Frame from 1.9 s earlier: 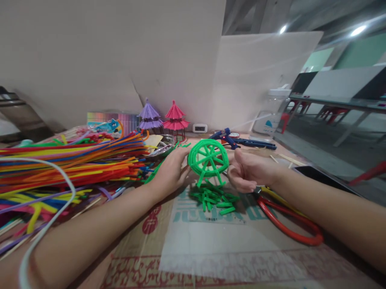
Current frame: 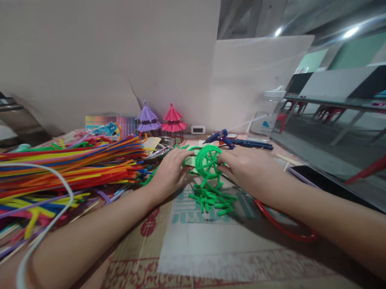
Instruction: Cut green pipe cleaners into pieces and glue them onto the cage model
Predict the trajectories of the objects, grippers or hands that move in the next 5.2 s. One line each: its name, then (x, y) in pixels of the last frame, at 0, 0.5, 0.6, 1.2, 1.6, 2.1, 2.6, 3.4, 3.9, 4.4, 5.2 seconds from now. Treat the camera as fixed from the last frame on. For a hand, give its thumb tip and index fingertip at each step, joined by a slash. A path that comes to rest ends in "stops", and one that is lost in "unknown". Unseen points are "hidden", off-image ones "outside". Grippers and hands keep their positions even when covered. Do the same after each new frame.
right hand: (221, 165)/(223, 166) (226, 142)/(227, 152) (229, 137)/(230, 147) (219, 164)/(218, 162) (219, 163)/(218, 167) (221, 155)/(222, 158) (223, 158)/(222, 157) (216, 155)/(225, 163) (212, 162)/(213, 163) (213, 163)/(218, 164) (219, 162)/(219, 162)

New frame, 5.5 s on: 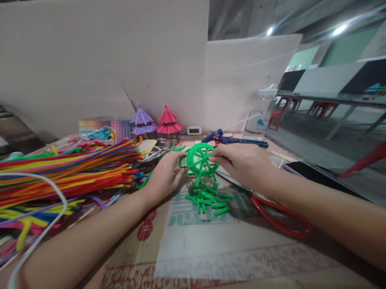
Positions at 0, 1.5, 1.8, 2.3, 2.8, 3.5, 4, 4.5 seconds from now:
left hand: (185, 168)/(187, 155) (185, 168)/(185, 156) (187, 170)/(189, 157) (187, 170)/(190, 158) (186, 170)/(187, 157) (190, 173)/(189, 158) (189, 165)/(190, 156) (186, 159)/(185, 161)
right hand: (214, 157)/(215, 159) (209, 163)/(210, 162) (209, 167)/(209, 164) (215, 165)/(214, 167) (219, 143)/(222, 149) (210, 166)/(208, 163) (213, 166)/(215, 174) (213, 166)/(216, 174)

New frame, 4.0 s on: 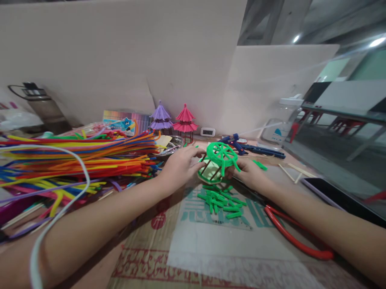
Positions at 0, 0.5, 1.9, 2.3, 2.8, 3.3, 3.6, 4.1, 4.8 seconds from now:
green pipe cleaner cage model: (218, 162) (217, 164) (215, 160) (208, 156) (210, 155) (211, 156) (212, 156) (210, 158) (218, 168)
left hand: (205, 163)/(207, 155) (203, 157)/(201, 159) (202, 170)/(207, 158) (197, 162)/(199, 154) (198, 164)/(199, 154) (198, 164)/(200, 154) (198, 163)/(199, 154) (195, 165)/(202, 151) (203, 171)/(208, 157)
right hand: (228, 168)/(229, 176) (228, 168)/(230, 177) (228, 168)/(220, 171) (230, 158)/(228, 169) (224, 168)/(225, 178) (231, 165)/(230, 170) (231, 168)/(222, 164) (231, 165)/(233, 174) (234, 168)/(255, 191)

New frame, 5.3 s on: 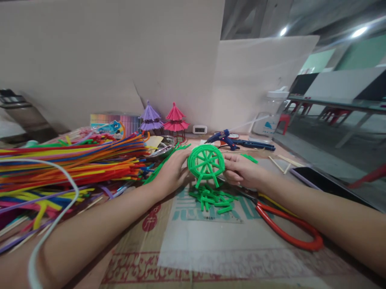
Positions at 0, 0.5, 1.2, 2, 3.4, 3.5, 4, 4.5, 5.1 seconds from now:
green pipe cleaner cage model: (206, 164) (201, 158) (195, 154) (199, 157) stops
left hand: (193, 168)/(197, 153) (187, 166)/(193, 151) (189, 161)/(190, 152) (193, 165)/(192, 160) (193, 167)/(193, 157) (193, 167)/(193, 157) (193, 167)/(191, 162) stops
right hand: (219, 160)/(220, 165) (231, 142)/(236, 155) (219, 155)/(220, 158) (223, 159)/(213, 144) (217, 165)/(212, 155) stops

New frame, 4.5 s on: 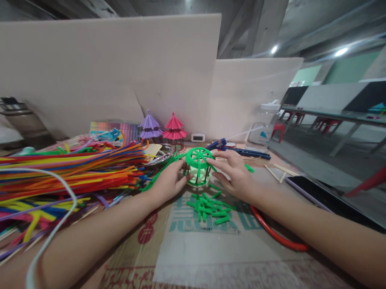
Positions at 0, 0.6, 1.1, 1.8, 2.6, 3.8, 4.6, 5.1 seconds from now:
right hand: (216, 173)/(208, 162) (216, 174)/(210, 164) (215, 174)/(209, 163) (215, 174)/(209, 165) (215, 173)/(210, 164) (216, 171)/(215, 171) (219, 168)/(216, 164) (228, 155)/(229, 154)

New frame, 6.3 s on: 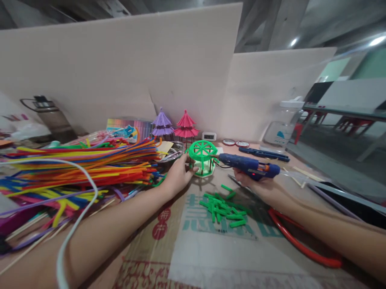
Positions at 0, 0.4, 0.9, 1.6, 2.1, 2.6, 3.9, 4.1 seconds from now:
blue hot glue gun: (249, 166) (242, 174) (244, 174) (245, 174) stops
right hand: (236, 173)/(234, 173) (231, 180)/(236, 182) (231, 180)/(237, 175) (230, 180)/(237, 176) (229, 179)/(237, 176) (231, 179)/(237, 174) (231, 179)/(238, 170) (232, 179)/(238, 170)

